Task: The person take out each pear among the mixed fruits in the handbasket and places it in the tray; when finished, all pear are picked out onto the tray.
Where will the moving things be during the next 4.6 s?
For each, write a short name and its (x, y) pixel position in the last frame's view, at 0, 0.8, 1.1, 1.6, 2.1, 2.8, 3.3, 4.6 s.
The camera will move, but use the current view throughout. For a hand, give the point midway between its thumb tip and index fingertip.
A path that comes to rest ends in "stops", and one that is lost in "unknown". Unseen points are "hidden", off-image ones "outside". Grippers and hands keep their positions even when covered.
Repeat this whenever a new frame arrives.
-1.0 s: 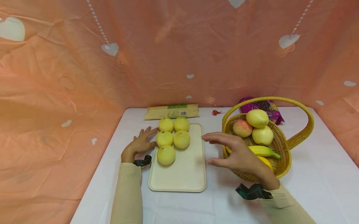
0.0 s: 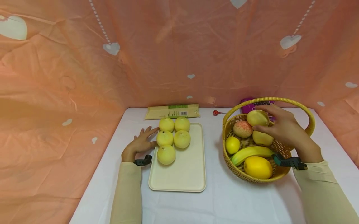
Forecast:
pale yellow pear: (258, 119) (257, 120) (255, 125) (233, 143) (198, 152) (185, 157) (184, 157) (182, 155)
right hand: (252, 119) (252, 119) (250, 124) (229, 144) (194, 152) (180, 157) (180, 157) (249, 140)

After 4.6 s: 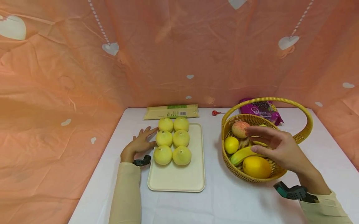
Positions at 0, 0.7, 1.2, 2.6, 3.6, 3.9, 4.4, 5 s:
pale yellow pear: (261, 135) (261, 135) (259, 136) (251, 138) (194, 161) (181, 168) (172, 178) (173, 179)
right hand: (248, 139) (256, 133) (253, 133) (248, 136) (190, 161) (178, 169) (167, 179) (167, 181)

